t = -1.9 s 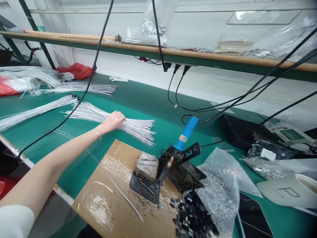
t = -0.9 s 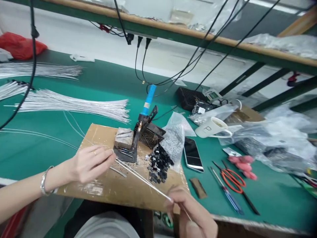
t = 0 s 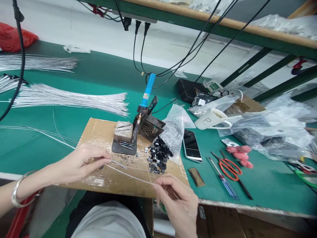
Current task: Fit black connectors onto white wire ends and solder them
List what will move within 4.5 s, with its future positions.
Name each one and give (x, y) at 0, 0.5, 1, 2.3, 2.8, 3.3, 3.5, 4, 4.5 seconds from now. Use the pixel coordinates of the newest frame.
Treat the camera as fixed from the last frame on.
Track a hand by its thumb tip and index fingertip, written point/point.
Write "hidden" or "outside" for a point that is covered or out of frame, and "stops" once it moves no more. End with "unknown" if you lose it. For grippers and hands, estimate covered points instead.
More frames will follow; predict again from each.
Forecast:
first small bunch of white wires: (88, 155) (86, 158) (82, 150) (81, 153) (81, 152) (82, 152) (82, 152) (81, 153) (80, 158)
short silver solder wire: (179, 200) (173, 190) (154, 191) (150, 177) stops
left hand: (108, 159)/(105, 168) (107, 168)/(96, 179) (118, 174)/(126, 166) (131, 166)/(128, 173) (132, 170)/(128, 179) (132, 168)/(128, 175) stops
right hand: (152, 181)/(155, 191) (149, 177)/(153, 186) (135, 175)/(136, 187) (136, 167)/(133, 169) (136, 170)/(135, 175) (138, 169)/(133, 172) (137, 170)/(133, 172) (137, 168)/(135, 172) (137, 167)/(135, 171)

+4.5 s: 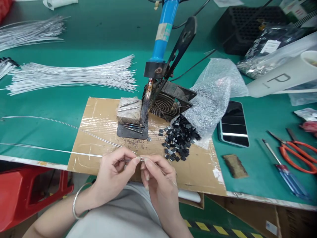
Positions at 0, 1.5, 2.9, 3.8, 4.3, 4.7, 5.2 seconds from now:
first small bunch of white wires: (69, 152) (70, 155) (70, 156) (82, 130) (74, 135) stops
short silver solder wire: (162, 171) (163, 169) (163, 171) (203, 164) hidden hidden hidden
left hand: (137, 158)/(137, 166) (137, 158)/(135, 166) (138, 157)/(135, 164) (128, 155)/(129, 158) (114, 130)/(117, 128) (111, 90)/(110, 84) (83, 72)/(88, 74)
right hand: (146, 160)/(143, 163) (144, 161)/(142, 165) (143, 160)/(141, 163) (207, 155)/(190, 151) (202, 156)/(188, 154) (200, 157)/(188, 154) unknown

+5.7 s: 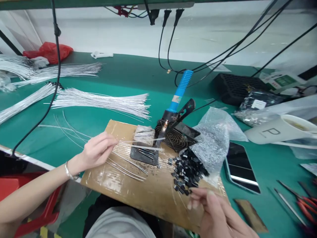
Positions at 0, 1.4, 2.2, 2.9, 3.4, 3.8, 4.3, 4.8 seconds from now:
second small bunch of white wires: (106, 141) (101, 153) (104, 151) (107, 151) (106, 153) stops
short silver solder wire: hidden (185, 212) (179, 199) (175, 189) stops
left hand: (113, 142)/(118, 144) (122, 168)/(117, 176) (151, 174)/(147, 181) (153, 174)/(149, 181) (152, 176)/(148, 185) (152, 176)/(149, 184) (150, 175)/(149, 184) (150, 175)/(148, 183)

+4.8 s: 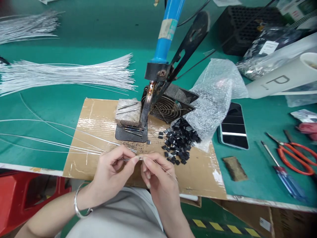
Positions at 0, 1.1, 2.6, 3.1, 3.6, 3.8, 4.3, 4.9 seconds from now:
short silver solder wire: (163, 169) (161, 167) (189, 167) (161, 170) stops
left hand: (135, 157)/(134, 166) (135, 157)/(134, 165) (132, 161)/(129, 168) (133, 158)/(129, 166) (133, 160)/(129, 169) (134, 161)/(129, 169) (134, 159)/(129, 166) (132, 161)/(130, 166)
right hand: (144, 157)/(141, 160) (143, 156)/(140, 158) (161, 152)/(159, 155) (141, 163)/(138, 163) (143, 163)/(141, 167) (143, 164)/(140, 168) (143, 162)/(139, 163) (143, 161)/(141, 164)

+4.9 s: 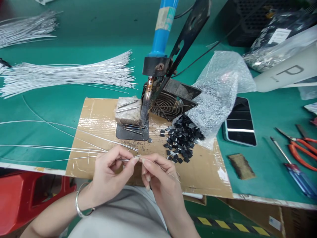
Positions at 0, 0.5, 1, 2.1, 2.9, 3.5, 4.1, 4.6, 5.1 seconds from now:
second small bunch of white wires: (72, 149) (72, 152) (71, 154) (71, 156) (71, 156) (72, 137) (73, 132) (75, 134) (75, 134)
single thin white wire: (50, 161) (50, 161) (50, 161) (50, 161) (50, 161) (50, 161) (50, 161) (65, 162) hidden
short silver solder wire: (162, 169) (163, 169) (162, 170) (163, 168) (163, 173) (197, 167) (206, 173) stops
left hand: (133, 160)/(131, 165) (135, 156)/(133, 163) (135, 156)/(133, 163) (135, 155)/(133, 162) (135, 155)/(135, 161) (131, 159)/(131, 169) (123, 153)/(129, 147) (66, 165)/(72, 161) unknown
right hand: (144, 160)/(141, 163) (143, 158)/(140, 159) (142, 158)/(140, 160) (145, 155)/(142, 156) (145, 158)/(139, 155) (185, 152)/(176, 150) (191, 153)/(184, 151) (186, 151)/(182, 152) (187, 152)/(183, 153)

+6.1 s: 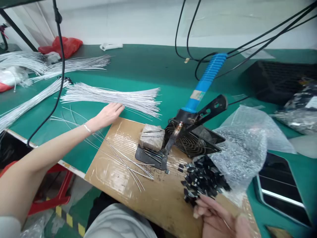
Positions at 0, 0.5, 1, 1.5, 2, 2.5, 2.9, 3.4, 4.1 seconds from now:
third small bunch of white wires: hidden (113, 105) (106, 134) (102, 156) (97, 155) (102, 154) (105, 153) stops
short silver solder wire: hidden hidden hidden (192, 227) (184, 227) (196, 214) (182, 205) stops
left hand: (118, 112)/(123, 111) (125, 107)/(126, 108) (111, 137)/(119, 138) (113, 172)/(124, 171) (125, 182)/(137, 174) (152, 183)/(148, 191) (154, 179)/(150, 186) (153, 181)/(149, 190) (154, 183)/(149, 192)

